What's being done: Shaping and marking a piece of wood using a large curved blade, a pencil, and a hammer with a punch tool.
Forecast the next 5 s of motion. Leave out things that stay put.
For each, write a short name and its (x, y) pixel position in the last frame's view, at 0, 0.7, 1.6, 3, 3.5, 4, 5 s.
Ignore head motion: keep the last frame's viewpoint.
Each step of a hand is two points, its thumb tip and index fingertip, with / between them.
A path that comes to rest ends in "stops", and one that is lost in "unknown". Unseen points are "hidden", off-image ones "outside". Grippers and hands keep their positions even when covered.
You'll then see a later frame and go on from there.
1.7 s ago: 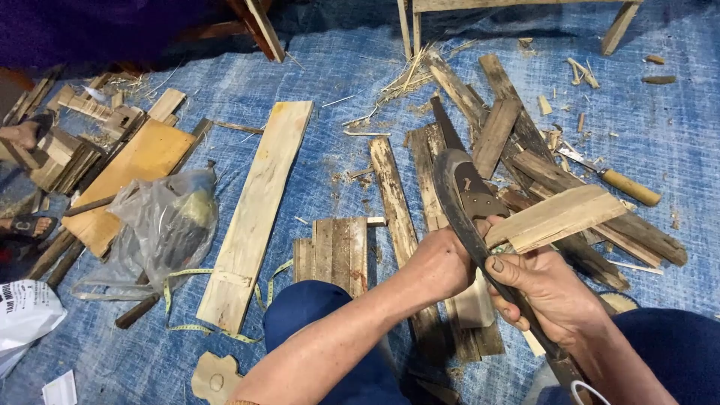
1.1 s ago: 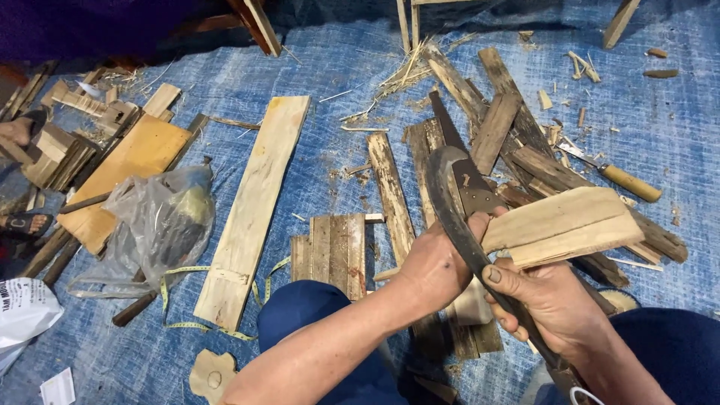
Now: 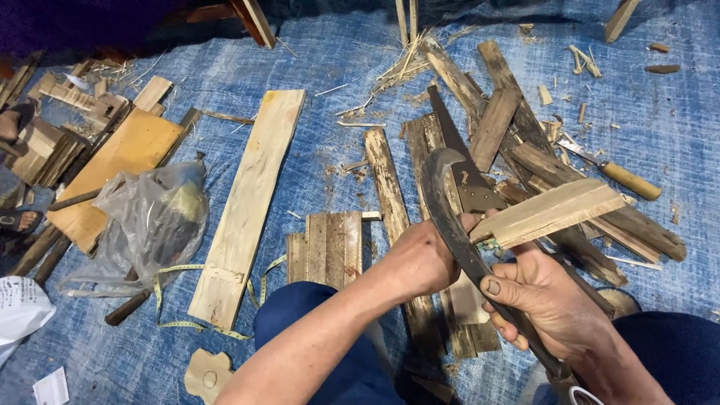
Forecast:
large curved sickle blade: (472, 264) (472, 255) (485, 248) hidden hidden (669, 228) (493, 295)
cleaver-shaped wooden piece: (538, 218) (537, 217) (547, 227) (510, 193) (509, 184) (514, 213) (528, 229)
left hand: (464, 250)/(473, 236) (474, 246)/(493, 217) (475, 261)/(487, 252) (465, 229)/(457, 174) (500, 230)/(466, 198) (494, 255)/(474, 231) (472, 287)/(491, 241)
right hand: (488, 282)/(489, 224) (486, 263)/(491, 285) (500, 257)/(491, 221) unknown

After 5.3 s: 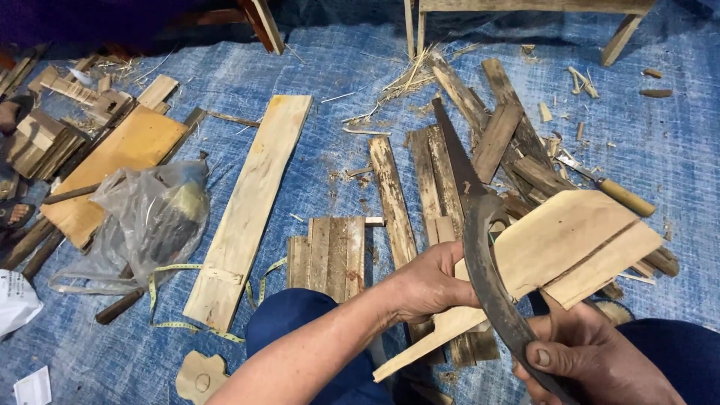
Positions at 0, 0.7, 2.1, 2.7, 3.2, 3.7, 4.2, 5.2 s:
large curved sickle blade: (497, 306) (499, 311) (503, 312) (502, 312) (503, 317) (500, 317) (487, 329) (502, 322)
cleaver-shaped wooden piece: (549, 253) (561, 260) (565, 269) (564, 274) (560, 256) (558, 259) (561, 285) (558, 279)
left hand: (488, 303)/(495, 273) (485, 310)/(498, 280) (498, 336)/(508, 309) (494, 334)/(506, 301) (494, 328)/(500, 290) (483, 314)/(500, 286) (479, 328)/(494, 321) (507, 356)/(518, 334)
right hand: (527, 346)/(512, 348) (533, 356)/(512, 317) (542, 368)/(515, 347) (537, 365)/(513, 353) (548, 376)/(515, 306) (547, 371)/(515, 303) (529, 385)/(522, 348) (531, 358)/(515, 355)

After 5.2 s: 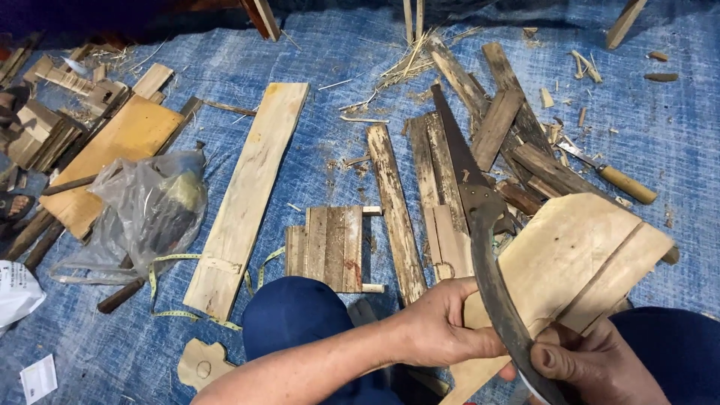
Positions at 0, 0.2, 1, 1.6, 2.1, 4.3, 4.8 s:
large curved sickle blade: (502, 315) (497, 320) (503, 315) (485, 326) (488, 324) hidden (634, 295)
cleaver-shaped wooden piece: (559, 273) (559, 282) (559, 270) (556, 288) (561, 287) (476, 212) (452, 190)
left hand: (505, 351)/(517, 329) (500, 353)/(519, 333) (500, 339)/(510, 304) (476, 339)/(497, 325) (489, 360)/(508, 339) (465, 269)/(459, 243) (453, 250)/(445, 223)
right hand: (531, 351)/(514, 348) (532, 355)/(530, 342) (537, 363)/(516, 317) (521, 371)/(538, 390) (522, 368)/(507, 350) unknown

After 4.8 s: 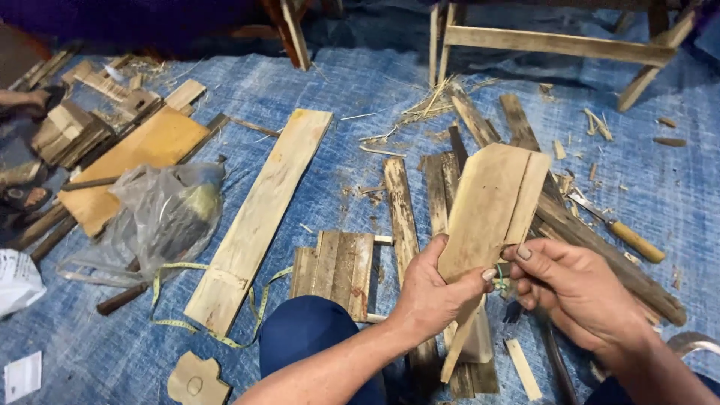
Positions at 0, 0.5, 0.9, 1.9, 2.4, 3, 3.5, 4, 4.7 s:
cleaver-shaped wooden piece: (487, 219) (493, 221) (493, 228) (504, 237) (506, 239) (516, 245) (504, 241) (506, 244) (496, 241)
left hand: (484, 278)/(476, 251) (480, 283)/(473, 257) (479, 284)/(469, 266) (478, 296)/(475, 273) (478, 302)/(480, 270) (475, 305)/(479, 277) (476, 298)/(477, 279) (472, 300)/(477, 272) (467, 295)/(474, 270)
right hand: (524, 252)/(507, 255) (507, 262)/(502, 258) (501, 275)/(504, 267) (520, 264)/(509, 281) (519, 280)/(505, 291) (508, 298)/(507, 297) (495, 298)/(501, 293) (515, 294)/(500, 292) (478, 321)/(512, 289)

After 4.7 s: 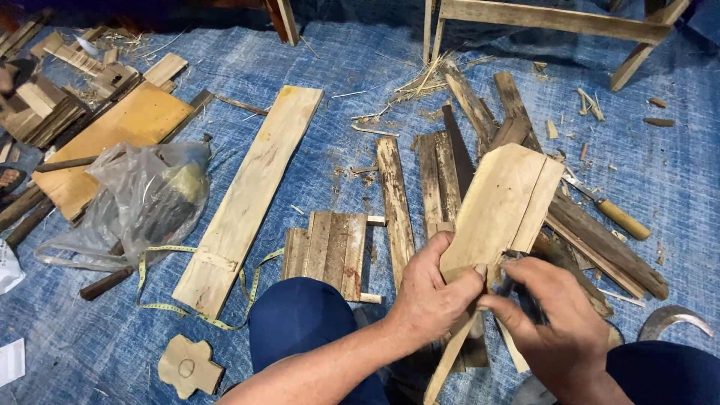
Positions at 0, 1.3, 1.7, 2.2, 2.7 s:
cleaver-shaped wooden piece: (497, 223) (513, 226) (503, 231) (510, 233) (505, 236)
left hand: (470, 278)/(476, 253) (490, 282)/(486, 258) (481, 277)/(481, 251) (479, 291)/(480, 251) (472, 290)/(475, 264)
right hand: (480, 304)/(514, 271) (527, 273)/(509, 273) (514, 292)/(516, 266) (515, 282)/(510, 284) (500, 286)/(498, 279)

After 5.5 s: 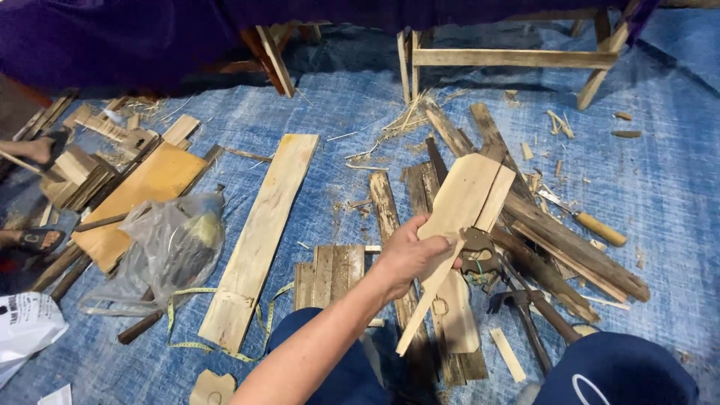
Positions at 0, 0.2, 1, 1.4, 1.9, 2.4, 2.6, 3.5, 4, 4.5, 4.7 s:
large curved sickle blade: hidden (686, 268) (461, 293) (464, 292) (466, 285) (460, 285) (461, 295) (459, 290) (454, 300) (447, 330) (434, 330)
cleaver-shaped wooden piece: (464, 210) (471, 225) (504, 254) (505, 251) (511, 248) (503, 255) (502, 252) (505, 254) (489, 240) (509, 285) (504, 290)
left hand: (449, 242)/(448, 226) (453, 249)/(459, 239) (457, 296)/(459, 279) (458, 291)/(465, 271) (466, 299)/(475, 277) (466, 307)/(473, 294) (450, 298)/(462, 278) (467, 311)/(471, 296) (449, 294)/(456, 266) (439, 317)/(447, 308) (431, 322)/(448, 303)

